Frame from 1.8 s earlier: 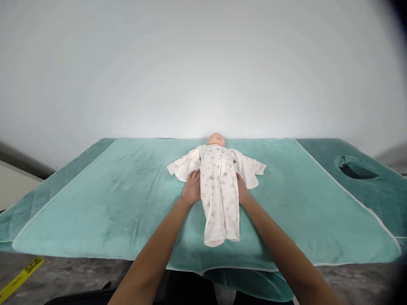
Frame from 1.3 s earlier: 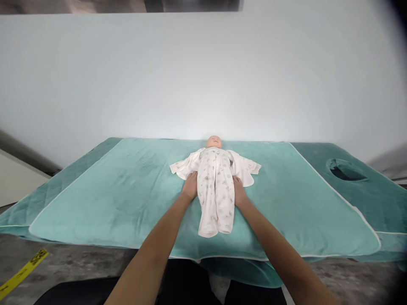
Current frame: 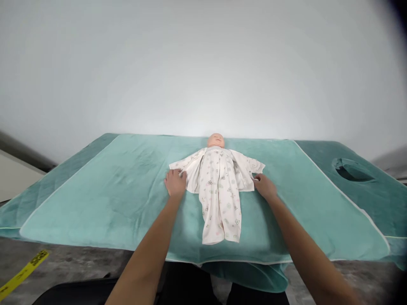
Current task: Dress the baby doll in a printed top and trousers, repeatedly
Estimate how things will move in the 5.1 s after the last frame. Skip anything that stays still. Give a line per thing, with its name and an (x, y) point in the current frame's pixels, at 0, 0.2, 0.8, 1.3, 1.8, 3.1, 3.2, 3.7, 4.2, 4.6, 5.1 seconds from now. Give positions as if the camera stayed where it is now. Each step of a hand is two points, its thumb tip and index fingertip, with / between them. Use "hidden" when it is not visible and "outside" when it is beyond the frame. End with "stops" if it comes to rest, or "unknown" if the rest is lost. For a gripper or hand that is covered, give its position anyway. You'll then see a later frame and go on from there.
white printed baby top: (216, 163) (215, 163) (218, 166) (218, 168) (215, 166) (216, 170) stops
left hand: (183, 173)/(180, 172) (183, 173)/(181, 175) (185, 173)/(183, 171) (211, 161)/(211, 162) (216, 170)/(219, 168) (217, 142)/(217, 144) (218, 143)/(218, 146) (219, 144)/(219, 147) (219, 144)/(217, 146) (218, 146)/(218, 146) (218, 145)/(217, 143)
right hand: (250, 179)/(254, 181) (250, 169)/(251, 170) (232, 206)/(229, 197) (243, 190)/(240, 195) (211, 141)/(213, 140) (220, 143)/(218, 147) (220, 144)/(219, 148) (222, 146)/(220, 147) (218, 149)/(214, 148) (218, 153)/(214, 150) (218, 152)/(216, 152)

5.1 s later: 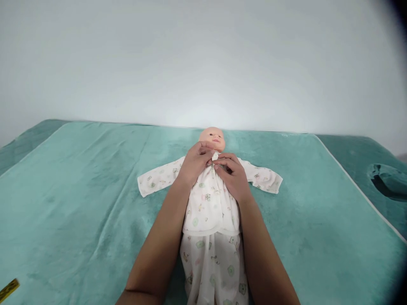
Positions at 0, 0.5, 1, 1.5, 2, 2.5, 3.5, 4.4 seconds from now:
left hand: (216, 154)/(215, 149) (214, 158)/(215, 153) (212, 164)/(212, 166) (215, 170)/(213, 173) (209, 167)/(208, 167) (215, 168)/(215, 169) (218, 170)/(216, 170) (210, 161)/(213, 152)
right hand: (216, 166)/(212, 164) (220, 164)/(215, 162) (214, 178)/(224, 182) (215, 176)/(220, 176) (220, 168)/(222, 174) (220, 167)/(220, 170) (215, 174)/(219, 170) (220, 169)/(221, 157)

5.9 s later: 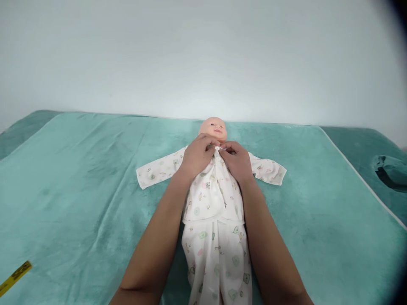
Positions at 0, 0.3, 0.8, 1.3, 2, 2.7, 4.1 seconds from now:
left hand: (211, 148)/(220, 147) (210, 146)/(217, 147) (208, 146)/(218, 148) (207, 145)/(219, 147) (204, 185)/(213, 181) (208, 188)/(205, 180) (220, 187)/(222, 185)
right hand: (221, 150)/(220, 149) (221, 147)/(222, 149) (222, 149)/(221, 147) (223, 148)/(216, 147) (226, 185)/(226, 184) (209, 188)/(220, 186) (232, 187)/(232, 195)

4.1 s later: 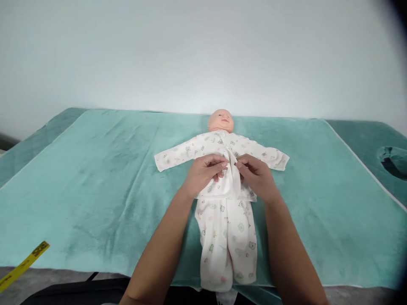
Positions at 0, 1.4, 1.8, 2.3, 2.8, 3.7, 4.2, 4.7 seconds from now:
left hand: (227, 164)/(229, 164) (226, 167)/(227, 165) (226, 167)/(224, 160) (213, 168)/(213, 166) (196, 201)/(199, 199) (156, 154)/(156, 150) (157, 162)/(160, 154) (214, 264)/(207, 239)
right hand: (237, 164)/(238, 171) (226, 170)/(231, 165) (228, 166)/(231, 163) (238, 163)/(240, 159) (252, 202)/(249, 203) (288, 149)/(288, 154) (277, 161)/(275, 151) (244, 270)/(248, 265)

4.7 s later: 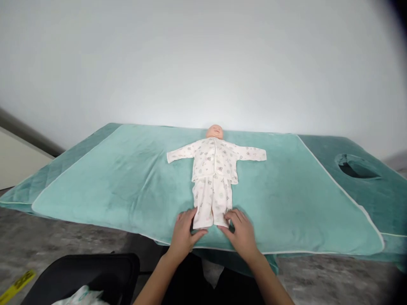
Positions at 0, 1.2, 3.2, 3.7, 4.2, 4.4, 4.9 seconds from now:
crumpled white clothes with teal print: (81, 297) hidden hidden hidden (272, 182) (278, 182) (278, 182)
left hand: (202, 224)/(198, 209) (204, 161)/(202, 155) unknown
right hand: (221, 224)/(225, 222) (228, 160)/(227, 157) (151, 295)/(172, 212) unknown

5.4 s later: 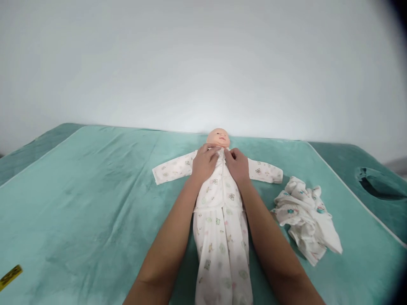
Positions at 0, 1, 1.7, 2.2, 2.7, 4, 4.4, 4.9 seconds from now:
white printed baby top: (219, 180) (221, 179) (222, 179) (222, 179) (219, 172) (218, 169) stops
left hand: (215, 155)/(222, 150) (215, 182)/(224, 181) (215, 185)/(228, 179) (215, 185)/(224, 186) (157, 176)/(153, 177) (179, 158)/(182, 155) (176, 164)/(177, 158) (177, 162)/(177, 160)
right hand: (225, 151)/(229, 161) (224, 187)/(228, 192) (230, 183)/(230, 190) (231, 180)/(232, 186) (275, 180)/(273, 184) (245, 190)/(242, 176) (251, 178)/(245, 172) (186, 168)/(180, 166)

